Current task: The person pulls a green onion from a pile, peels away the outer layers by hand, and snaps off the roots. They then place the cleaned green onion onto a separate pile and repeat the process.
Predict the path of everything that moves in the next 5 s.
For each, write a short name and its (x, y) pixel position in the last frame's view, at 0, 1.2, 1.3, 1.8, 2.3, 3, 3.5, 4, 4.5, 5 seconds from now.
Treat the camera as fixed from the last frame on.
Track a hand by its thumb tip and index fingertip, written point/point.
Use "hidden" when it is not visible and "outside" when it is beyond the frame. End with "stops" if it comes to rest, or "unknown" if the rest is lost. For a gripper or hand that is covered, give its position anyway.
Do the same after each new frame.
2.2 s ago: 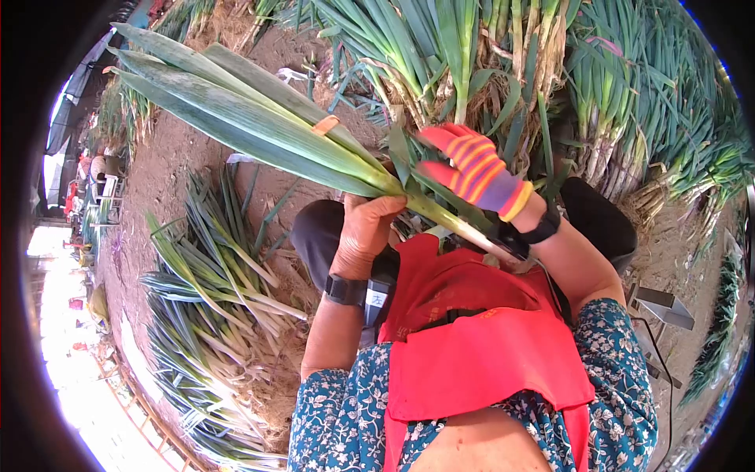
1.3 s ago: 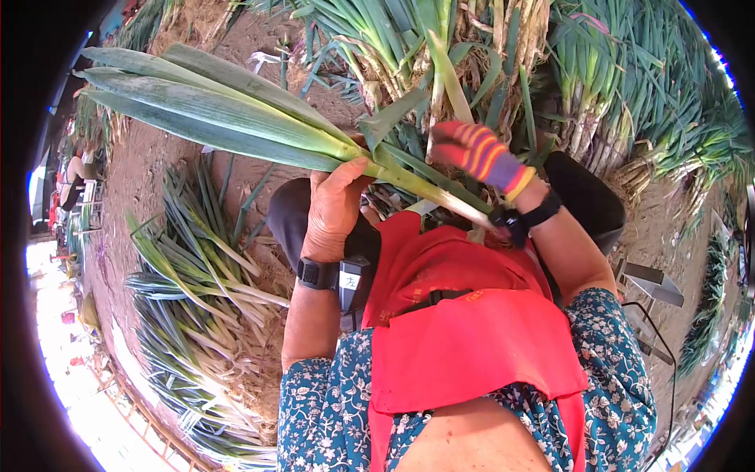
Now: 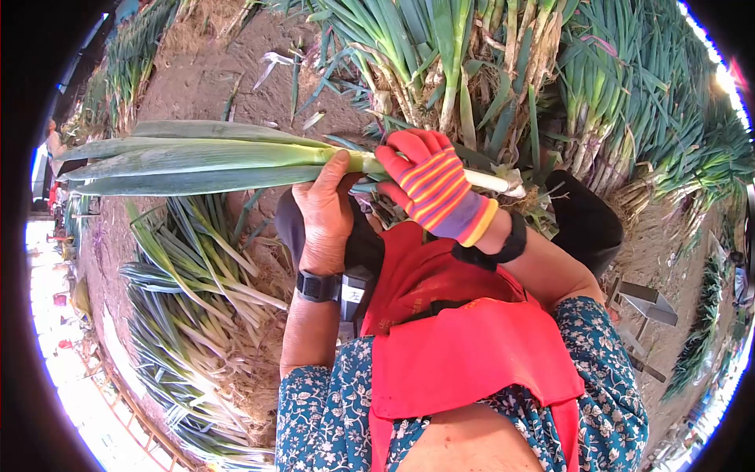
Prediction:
long green onion: (313, 159) (322, 138) (317, 142) (305, 152) (312, 147) (315, 165) (326, 168) (308, 175) (266, 188) (276, 165)
left hand: (339, 154)/(330, 145) (287, 134)/(296, 140) (287, 136)/(296, 141) (280, 143)/(284, 148) (278, 137)/(290, 142) (352, 164)/(354, 159) (366, 167)/(368, 161) (333, 174)/(335, 162) (274, 184)/(274, 175) (263, 160)/(268, 158)
right hand: (391, 179)/(387, 148) (416, 134)/(415, 103) (413, 125)/(406, 104) (502, 177)/(501, 172) (456, 176)/(464, 145) (431, 184)/(426, 172) (453, 168)/(458, 160) (478, 151)/(479, 138) (535, 189)/(538, 184) (449, 145)/(434, 145)

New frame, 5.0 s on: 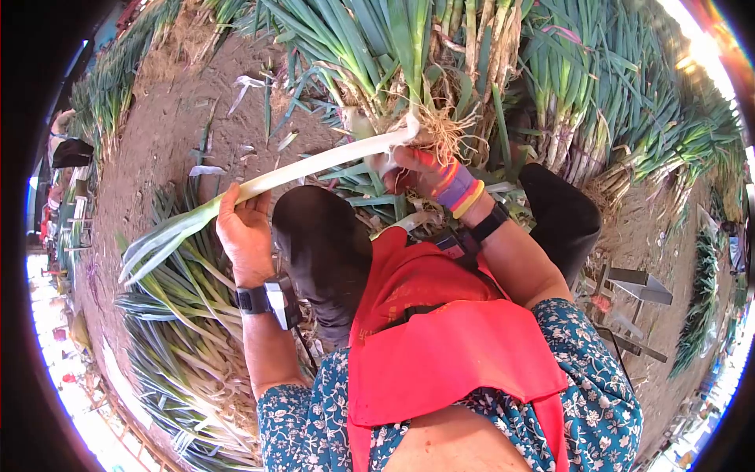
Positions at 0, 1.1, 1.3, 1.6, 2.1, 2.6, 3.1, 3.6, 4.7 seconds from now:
long green onion: (245, 191) (200, 227) (126, 285) (113, 310) hidden hidden hidden hidden hidden
thick green onion: (414, 80) (414, 80) (414, 80) (414, 80) (418, 72) (339, 95) (320, 113) (325, 108) (384, 94)
left hand: (233, 187)/(238, 185) (182, 218)/(196, 213) (108, 272)/(115, 271) (123, 301)/(122, 303) (304, 134)/(310, 130) (372, 104)/(364, 96) (373, 130)/(372, 132) (377, 185)/(373, 175) (182, 232)/(183, 222)
right hand: (400, 156)/(389, 157) (447, 201)/(445, 179) (447, 205)/(445, 190) (420, 160)/(425, 147) (401, 124)/(405, 123) (424, 179)/(431, 158) (419, 163)/(427, 141) (444, 165)/(455, 137) (467, 162)/(468, 143)

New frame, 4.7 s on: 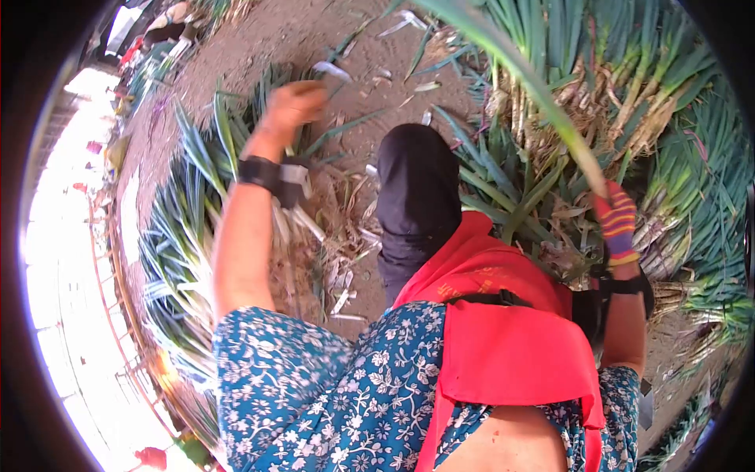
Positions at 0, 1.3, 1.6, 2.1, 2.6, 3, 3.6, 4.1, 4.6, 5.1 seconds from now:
thick green onion: (543, 100) (498, 151) stops
left hand: (322, 92)/(322, 87) (391, 148)/(394, 147) (364, 138)/(368, 136) (462, 5)/outside (410, 43)/(421, 49) (494, 137)/(502, 140) (536, 158)/(540, 152) unknown
right hand: (593, 196)/(601, 182) outside outside/(621, 471) (711, 230)/(713, 219) (679, 208)/(677, 202) (565, 200)/(563, 196) (683, 211)/(708, 142) unknown

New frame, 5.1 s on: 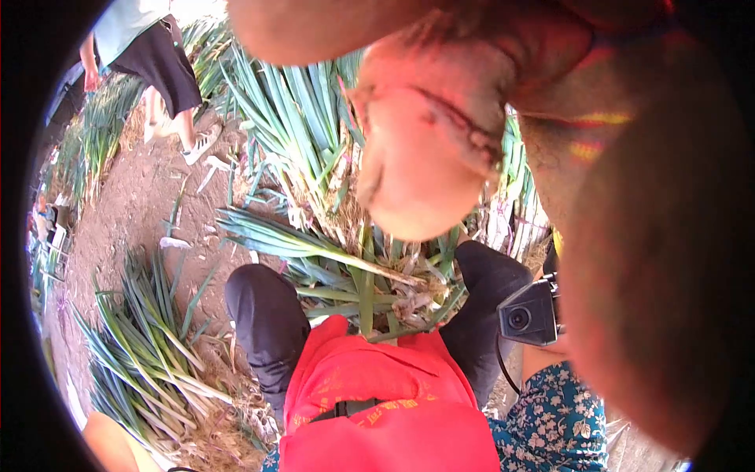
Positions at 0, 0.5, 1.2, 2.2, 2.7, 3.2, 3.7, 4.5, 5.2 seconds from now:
thick green onion: (324, 250) (324, 250) (324, 250) (289, 242) (265, 219) (268, 232) (252, 220) (211, 256) (240, 262)
right hand: (467, 219)/(468, 43) (414, 126)/(417, 29) (355, 160)/(343, 98) (386, 291)/(387, 283) (315, 274)/(312, 239) (265, 269)/(258, 244) (341, 322)/(340, 307) (288, 287)/(282, 259) (328, 296)/(331, 294)

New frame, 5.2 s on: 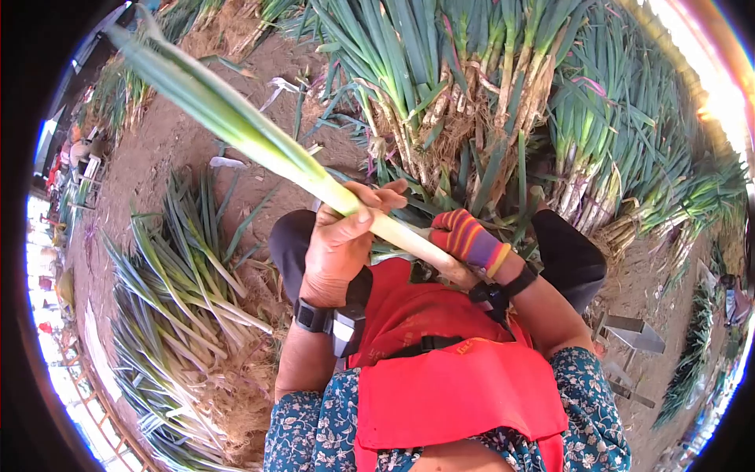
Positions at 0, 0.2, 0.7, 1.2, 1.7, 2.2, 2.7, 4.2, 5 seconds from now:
thick green onion: (324, 186) (276, 175) (289, 177) (287, 205) (286, 216) (300, 200) (308, 203) (281, 191) (265, 202)
left hand: (369, 208)/(374, 197) (306, 185)/(315, 179) (308, 170)/(312, 167) (376, 219)/(372, 204) (384, 225)/(376, 208) (400, 220)/(392, 201) (404, 226)/(399, 207) (369, 201)/(360, 185) (332, 200)/(325, 187)
right hand: (434, 237)/(436, 234) (472, 252)/(479, 246) (420, 237)/(432, 202) (435, 231)/(438, 223) (421, 234)/(422, 219) (426, 231)/(428, 216) (428, 221)/(430, 214) (428, 230)/(428, 203) (484, 271)/(485, 262)

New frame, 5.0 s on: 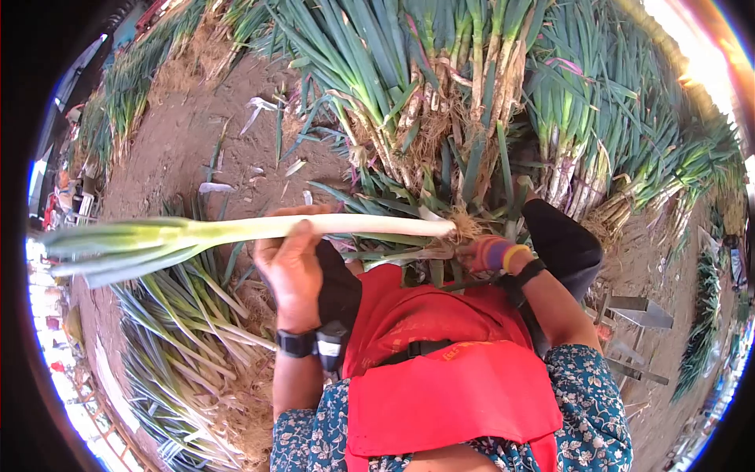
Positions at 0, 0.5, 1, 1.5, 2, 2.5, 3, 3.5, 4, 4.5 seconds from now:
thick green onion: (242, 229) (251, 226) (229, 238) (246, 242) (241, 253) (162, 274) (106, 357) hidden hidden hidden
green onion with dirty stalk: (478, 68) (478, 68) (478, 68) (478, 68) (478, 68) (478, 68) (478, 68) (478, 68) (494, 47) (457, 124)
left hand: (302, 220)/(294, 208) (269, 213)/(271, 210) (245, 221)/(245, 222) (268, 231)/(268, 228) (286, 241)/(282, 237) (215, 259)/(202, 245) (130, 362)/(133, 355) (346, 142)/(350, 130) (420, 156)/(419, 154) (423, 126)/(436, 137)
right hand: (475, 268)/(475, 258) (431, 203)/(425, 195) (474, 208)/(480, 173) (419, 240)/(412, 203) (425, 229)/(417, 207) (451, 212)/(459, 191) (435, 250)/(436, 237) (468, 144)/(480, 132) (475, 102)/(486, 96) (487, 284)/(491, 260)

